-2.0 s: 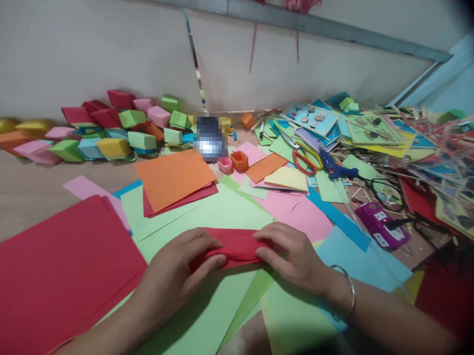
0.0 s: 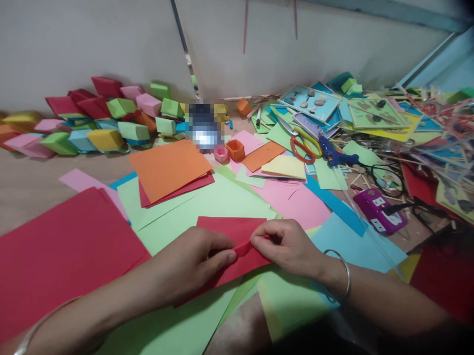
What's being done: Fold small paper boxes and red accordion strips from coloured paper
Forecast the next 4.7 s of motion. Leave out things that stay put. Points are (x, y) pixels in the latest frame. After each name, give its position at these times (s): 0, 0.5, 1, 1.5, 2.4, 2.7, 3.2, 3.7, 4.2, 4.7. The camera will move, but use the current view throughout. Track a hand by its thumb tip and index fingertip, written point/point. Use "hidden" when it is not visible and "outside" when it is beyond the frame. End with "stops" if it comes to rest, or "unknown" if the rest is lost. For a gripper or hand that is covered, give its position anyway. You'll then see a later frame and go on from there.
red paper sheet: (236, 250) (233, 251) (236, 251) (236, 252) (231, 238) (231, 237) (236, 236) stops
left hand: (240, 252)/(216, 273) (235, 245)/(220, 266) (241, 250)/(215, 267) (239, 251)/(218, 270) (205, 234)/(203, 242) (201, 234)/(198, 241) (206, 247)/(219, 251) (216, 248)/(224, 254) stops
right hand: (255, 239)/(253, 251) (253, 238)/(256, 243) (255, 240)/(258, 248) (255, 241)/(252, 250) (260, 228)/(258, 236) (262, 226)/(261, 236) (262, 230)/(260, 239) (258, 234)/(255, 238) (258, 236)/(255, 239) (260, 236)/(254, 232)

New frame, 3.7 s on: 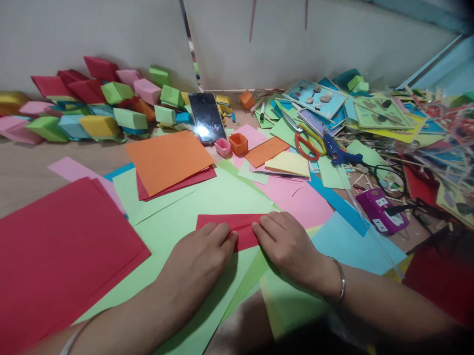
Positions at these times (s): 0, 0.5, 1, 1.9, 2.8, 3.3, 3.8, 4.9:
red paper sheet: (238, 230) (238, 230) (238, 230) (232, 233) (230, 235) stops
right hand: (262, 230)/(257, 235) (261, 233)/(258, 236) (265, 233)/(257, 228) (262, 239)/(253, 237) (262, 236)/(249, 226) (261, 239)/(246, 227) stops

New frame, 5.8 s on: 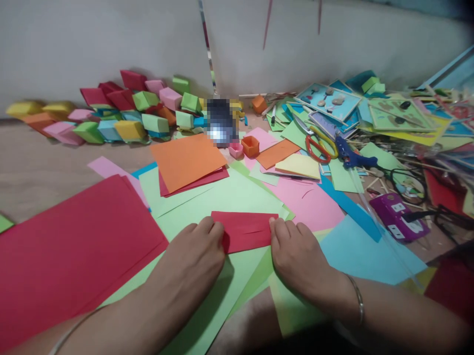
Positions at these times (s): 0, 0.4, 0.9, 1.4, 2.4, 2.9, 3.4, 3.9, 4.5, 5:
left hand: (204, 246)/(213, 254) (210, 250)/(215, 257) (223, 253)/(215, 257) (204, 253)/(219, 256) (227, 231)/(221, 248) (226, 231)/(223, 241) (230, 233)/(241, 241) (223, 254)/(252, 242) (198, 274)/(231, 251) (174, 270)/(212, 252)
right hand: (283, 235)/(275, 230) (256, 246)/(246, 236) (306, 234)/(298, 236) (281, 237)/(276, 242) (272, 230)/(279, 237) (274, 228)/(280, 234) (280, 227)/(281, 234) stops

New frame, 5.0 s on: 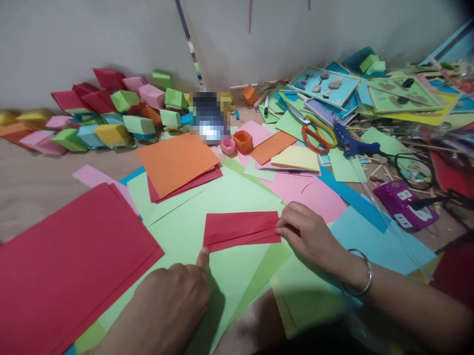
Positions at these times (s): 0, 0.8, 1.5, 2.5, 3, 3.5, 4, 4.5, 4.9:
left hand: (169, 281)/(211, 256) (175, 276)/(208, 256) (209, 256)/(216, 263) (224, 248)/(236, 248) (206, 236)/(226, 235) (224, 222)/(234, 219) (230, 226)/(235, 230) (232, 239)/(218, 264) (239, 249)/(225, 269)
right hand: (278, 224)/(282, 233) (290, 245)/(287, 252) (268, 225)/(273, 238) (271, 240)/(270, 240) (270, 219)/(261, 224) (258, 221)/(251, 222) (255, 224)/(259, 227) (263, 237)/(272, 247) (250, 252)/(266, 256)

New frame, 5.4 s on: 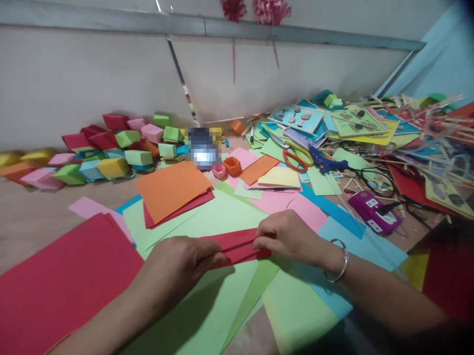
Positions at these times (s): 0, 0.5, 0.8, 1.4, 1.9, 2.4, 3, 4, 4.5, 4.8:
narrow red paper strip: hidden hidden hidden hidden (243, 201) (209, 219) (146, 187) (176, 185) (180, 191) (188, 189)
left hand: (219, 251)/(208, 267) (222, 253)/(228, 261) (205, 234)/(208, 245) (219, 246)/(229, 251) (177, 199)/(180, 214) (212, 211)/(219, 224) (172, 191)/(179, 196) (199, 202)/(195, 207) (202, 208)/(198, 212) (208, 212)/(202, 206)
right hand: (252, 242)/(263, 246) (246, 246)/(250, 256) (258, 232)/(260, 239) (245, 245)/(248, 254) (258, 210)/(254, 222) (229, 241)/(243, 254) (217, 214)/(220, 220) (216, 220)/(223, 222) (207, 212)/(208, 213) (208, 218)/(213, 216)

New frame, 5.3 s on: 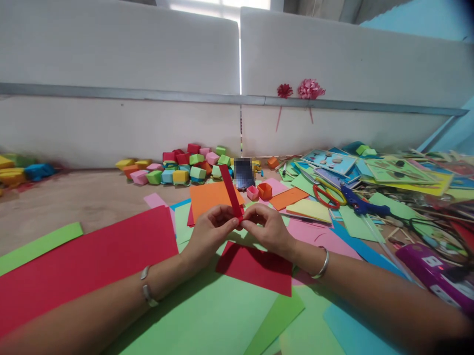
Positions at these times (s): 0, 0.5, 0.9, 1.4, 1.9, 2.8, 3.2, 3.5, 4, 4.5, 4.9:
narrow red paper strip: (232, 193) (229, 195) (234, 194) (235, 194) (244, 193) (242, 200) (243, 202) (242, 203) (240, 203) (243, 210) (238, 193)
left hand: (243, 219)/(236, 217) (244, 222)/(239, 218) (245, 223)/(240, 220) (244, 223)/(235, 214) (246, 223)/(240, 225) (241, 220)/(238, 224) (239, 221)/(237, 221) (237, 220)/(238, 224) stops

